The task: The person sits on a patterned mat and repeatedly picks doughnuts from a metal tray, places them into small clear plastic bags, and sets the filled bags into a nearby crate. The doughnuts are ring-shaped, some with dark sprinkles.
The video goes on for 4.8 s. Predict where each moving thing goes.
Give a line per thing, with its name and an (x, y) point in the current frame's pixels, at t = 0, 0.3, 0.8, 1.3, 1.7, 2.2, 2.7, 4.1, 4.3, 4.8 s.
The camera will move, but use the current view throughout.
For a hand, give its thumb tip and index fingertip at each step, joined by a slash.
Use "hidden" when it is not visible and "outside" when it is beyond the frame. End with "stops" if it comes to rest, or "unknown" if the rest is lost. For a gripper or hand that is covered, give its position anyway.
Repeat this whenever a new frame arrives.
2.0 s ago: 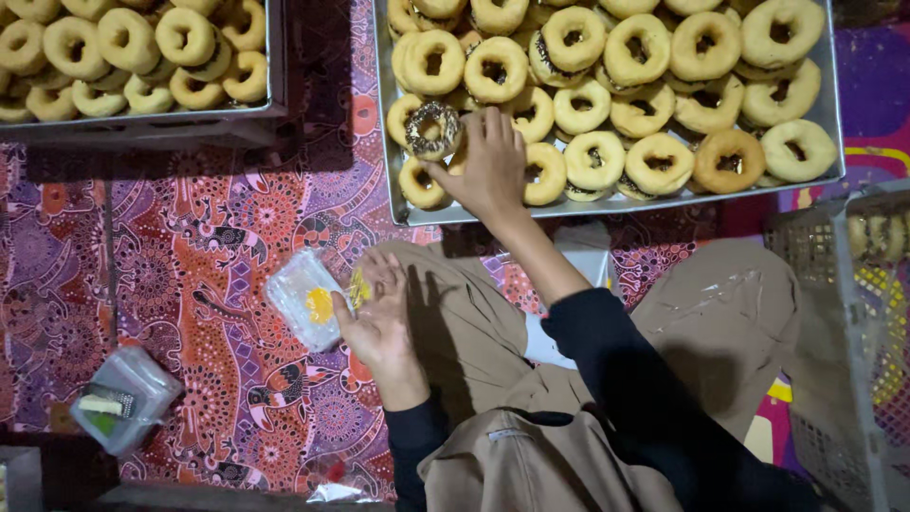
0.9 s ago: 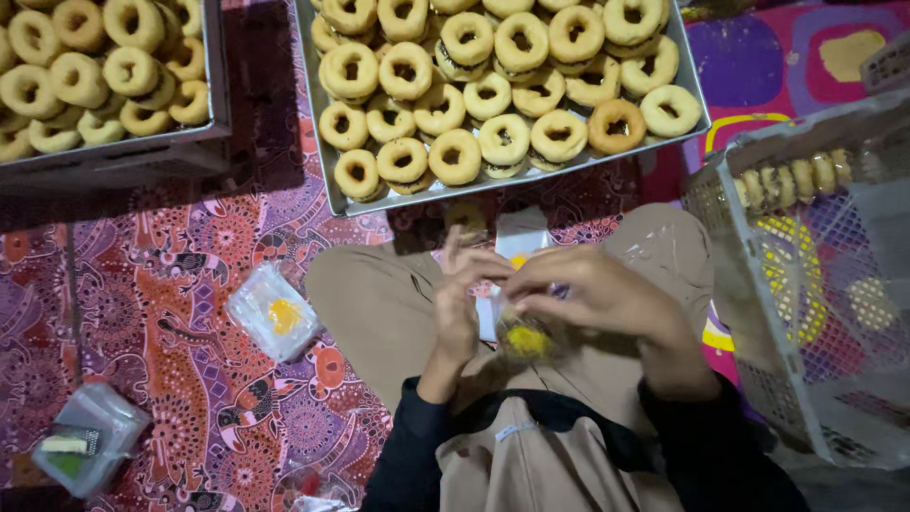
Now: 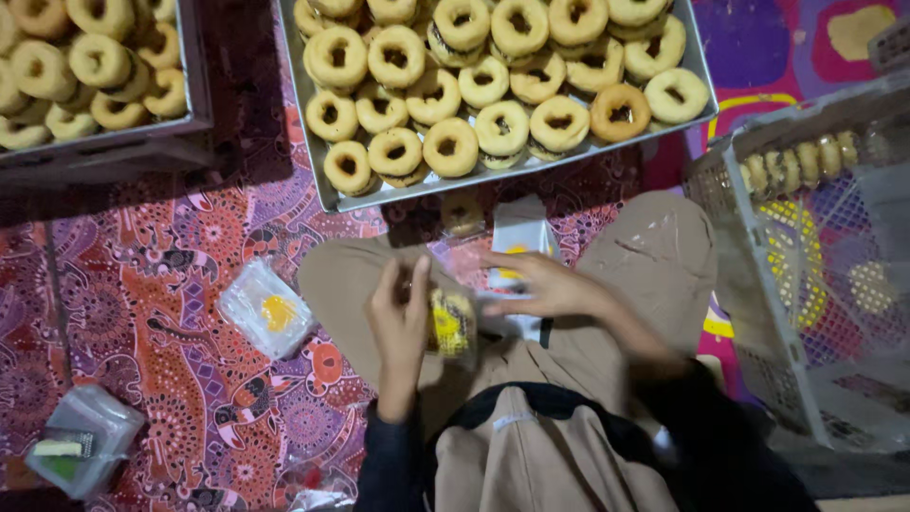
chocolate sprinkle doughnut: (451, 321) (415, 289) (469, 246) (728, 234) (757, 231) (775, 233) stops
pale doughnut with sprinkles: (675, 95) (675, 95) (675, 95) (675, 95) (675, 95) (675, 95) (675, 95) (682, 100) (668, 101) (527, 257)
doughnut wrapped in plastic: (461, 212) (461, 212) (602, 212) (762, 213) (751, 221) (769, 222) hidden hidden hidden hidden
clear bag with yellow logo: (451, 316) (415, 289) (469, 246) (723, 235) (756, 232) hidden hidden hidden hidden hidden
clear bag with yellow logo: hidden hidden hidden hidden hidden (523, 262) (536, 243) (498, 243) (498, 240) (523, 241)
left hand: (417, 262)/(417, 267) (395, 294)/(385, 291) (456, 227)/(437, 227) (546, 266)/(560, 244) (495, 258)/(502, 242) (524, 289)/(499, 261) (538, 248)/(542, 244) (468, 222)/(476, 219) (468, 234)/(478, 223) (493, 232)/(508, 208)
right hand: (501, 312)/(486, 257) (437, 283)/(439, 297) (465, 228)/(482, 243) (693, 252)/(750, 222) (729, 231)/(761, 209) (519, 255)/(528, 234) (540, 275)/(532, 261) (649, 132)/(676, 100) (654, 126)/(694, 95) (535, 287)/(554, 238)

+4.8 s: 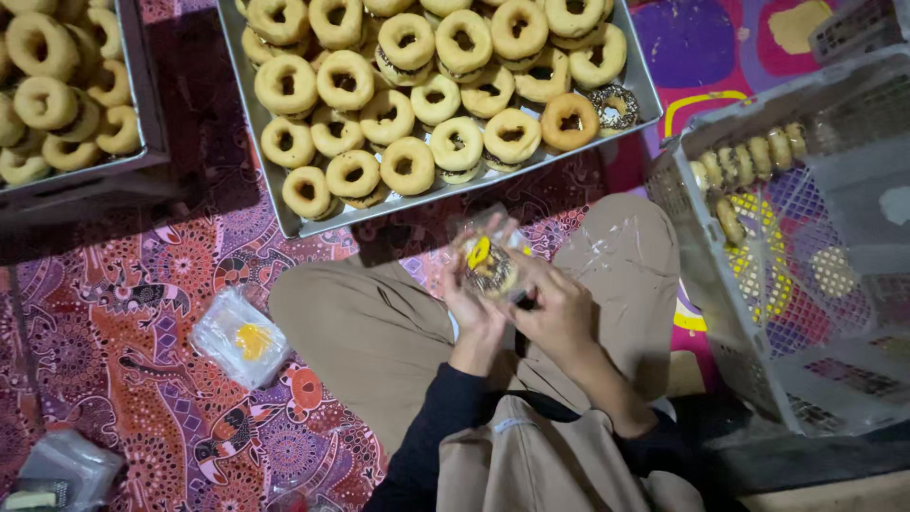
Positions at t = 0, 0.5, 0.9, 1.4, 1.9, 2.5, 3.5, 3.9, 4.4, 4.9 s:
pale doughnut with sprinkles: (491, 273) (480, 309) (498, 336) (475, 332) (431, 343) (406, 272) (400, 238) stops
clear bag with yellow logo: (485, 259) (474, 306) (493, 345) (472, 338) (430, 341) (406, 272) (400, 238) stops
left hand: (457, 251)/(471, 226) (445, 285)/(446, 254) (524, 379)/(505, 347) (485, 350)/(461, 335) (398, 288)/(404, 290) (386, 272)/(362, 266) (512, 268)/(519, 272) (503, 266)/(513, 274) (459, 266)/(469, 249) (496, 281)/(513, 275)
right hand: (503, 301)/(516, 252) (497, 333)/(484, 320) (544, 347)/(529, 325) (512, 373)/(497, 364) (482, 313)/(467, 271) (516, 258)/(526, 258) (535, 301)/(519, 283) (519, 314)/(517, 293) (528, 300)/(507, 273) (502, 344)/(504, 301)

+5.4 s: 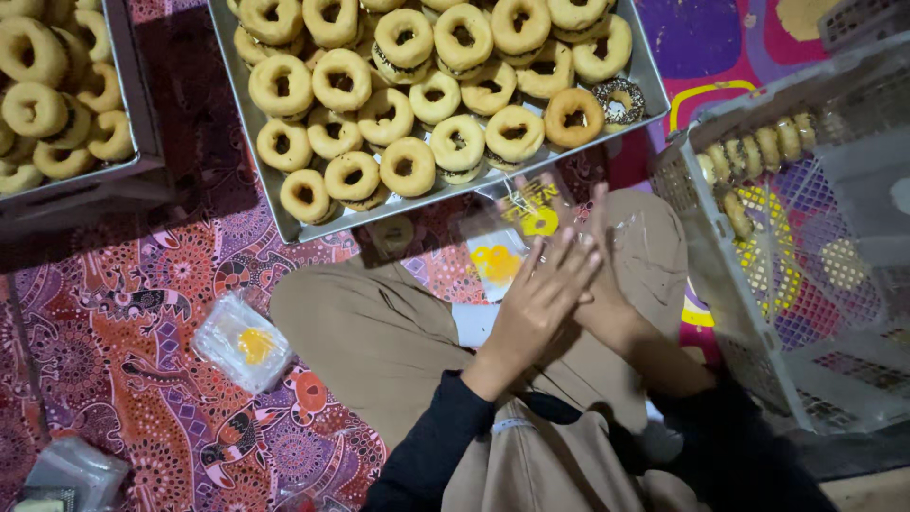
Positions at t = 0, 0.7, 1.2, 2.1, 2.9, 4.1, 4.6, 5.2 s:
brown doughnut with sprinkles: (573, 118) (572, 117) (479, 276) (500, 315) (500, 322) (412, 250) (422, 254) (422, 254)
clear bag with yellow logo: (532, 208) (415, 250) (466, 270) (494, 315) (498, 324) (412, 251) (423, 256) (423, 256)
clear bag with yellow logo: hidden hidden hidden hidden hidden (506, 270) (487, 259) (398, 250)
left hand: (580, 296)/(588, 250) (368, 243)/(386, 227) (416, 254)/(436, 223) (464, 285)/(476, 259) (504, 361)/(497, 347) (395, 238)/(383, 224) (473, 249)/(460, 241) (357, 235)/(372, 230)
right hand: (529, 261)/(526, 214) (555, 153)/(586, 107) (493, 306)/(504, 253) (525, 333)/(515, 322) (532, 353)/(512, 365) (489, 247)/(486, 238) (507, 268)/(495, 261) (485, 191)/(525, 181)

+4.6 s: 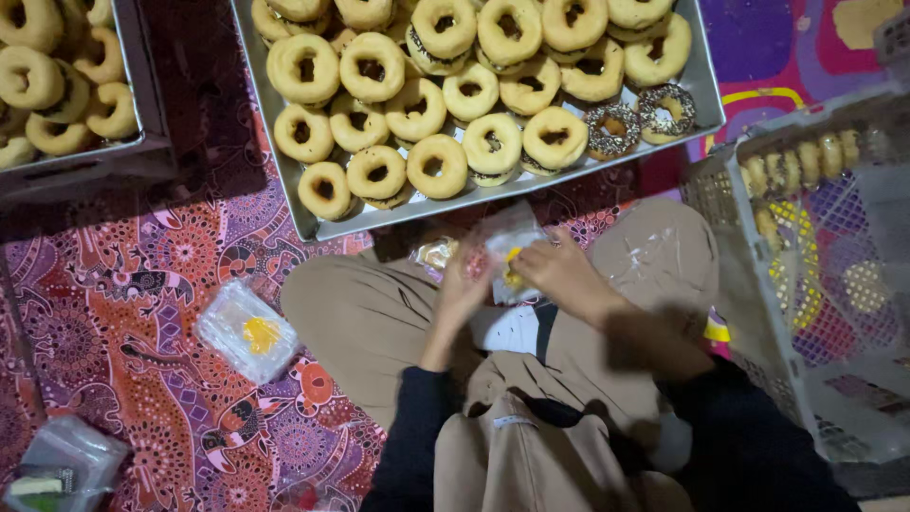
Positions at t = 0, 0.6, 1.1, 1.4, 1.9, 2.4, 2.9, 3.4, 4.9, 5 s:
golden doughnut with sprinkles: (555, 138) (554, 143) (534, 275) (468, 273) (564, 426) (577, 386) (477, 351) (495, 354) (500, 373) (511, 387)
clear bag with yellow logo: (509, 262) (420, 253) (426, 247) (457, 251) (548, 382) (552, 342) (479, 329) (492, 334) (499, 351) (510, 365)
left hand: (499, 254)/(484, 243) (379, 236)/(394, 231) (367, 241)/(400, 210) (431, 268)/(426, 209) (500, 347)/(530, 333) (548, 406)/(546, 394) (483, 383)/(479, 374) (496, 381)/(495, 368) (504, 415)/(494, 398) (503, 415)/(493, 398)
right hand: (530, 274)/(518, 265) (521, 199)/(561, 187) (551, 296)/(558, 236) (509, 299)/(507, 249) (566, 368)/(552, 354) (555, 411)/(559, 400) (545, 360)/(534, 339) (521, 379)/(514, 373) (552, 394)/(547, 375) (548, 394)/(546, 391)

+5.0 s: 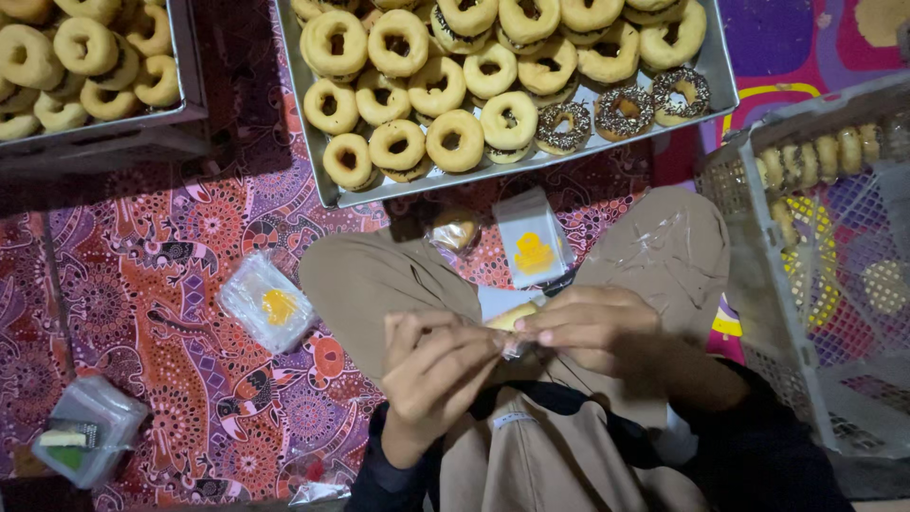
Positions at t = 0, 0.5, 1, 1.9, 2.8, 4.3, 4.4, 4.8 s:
pale doughnut with sprinkles: hidden hidden hidden hidden hidden (591, 223) (754, 201) (824, 188)
brown doughnut with sprinkles: (454, 229) (454, 229) (454, 229) (454, 229) (454, 229) (592, 237) (739, 216) (796, 199)
golden doughnut with sprinkles: (515, 317) (534, 324) (505, 319) (456, 303) (470, 325) (587, 255) (718, 233) hidden
clear bag with yellow logo: (515, 321) (529, 328) (508, 320) (451, 301) (467, 317) (583, 253) (718, 233) hidden
left hand: (506, 356)/(497, 336) (511, 380)/(508, 362) (511, 351)/(505, 335) (374, 273)/(376, 270) (431, 268)/(433, 270) (556, 253)/(551, 220) (597, 276)/(587, 226) (509, 262)/(505, 236)
right hand: (550, 344)/(548, 335) (543, 377)/(538, 356) (544, 366)/(518, 348) (621, 226)/(617, 219) (474, 294)/(480, 276) (582, 267)/(605, 212) (700, 247)/(757, 202) (783, 195)/(857, 170)

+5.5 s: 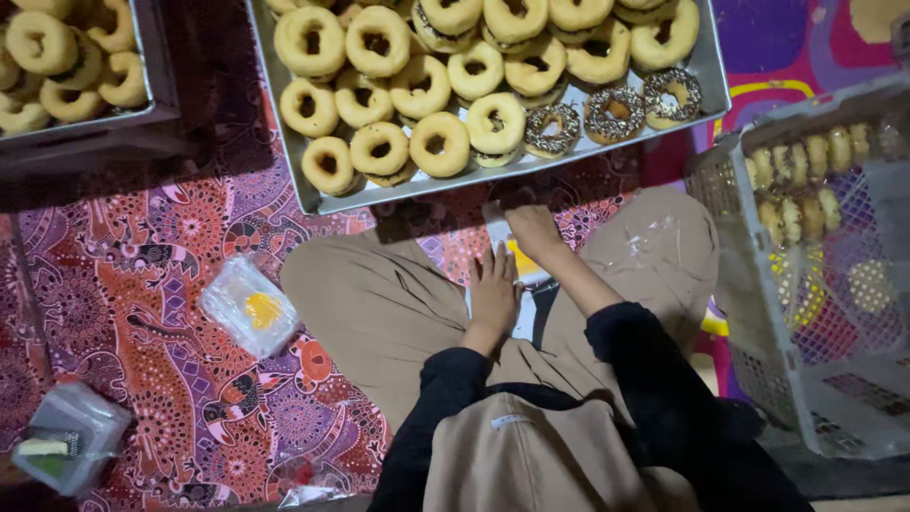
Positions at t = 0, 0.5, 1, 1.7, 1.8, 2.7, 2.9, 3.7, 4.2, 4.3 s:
pale doughnut with sprinkles: (495, 122) (495, 122) (495, 122) (514, 138) (510, 232) (510, 358) (526, 339) (467, 338) (447, 342) (439, 338)
clear bag with yellow logo: (518, 250) (512, 249) (506, 262) (410, 256) (412, 250) (503, 370) (518, 372) (460, 364) (429, 366) (429, 353)
left hand: (524, 287)/(511, 252) (485, 241)/(478, 225) (475, 250)/(485, 228) (371, 246)/(389, 221) (374, 244)/(392, 216) (468, 296)/(471, 278) (502, 346)/(490, 341) (471, 388)/(465, 370) (420, 353)/(417, 356) (399, 318)/(406, 320)
right hand: (511, 234)/(512, 223) (516, 243)/(515, 240) (496, 313)/(490, 263) (524, 182)/(526, 121) (517, 262)/(531, 201) (513, 344)/(485, 313) (548, 339)/(530, 316) (520, 382)/(504, 369) (579, 233)/(587, 226) (583, 234)/(587, 218)

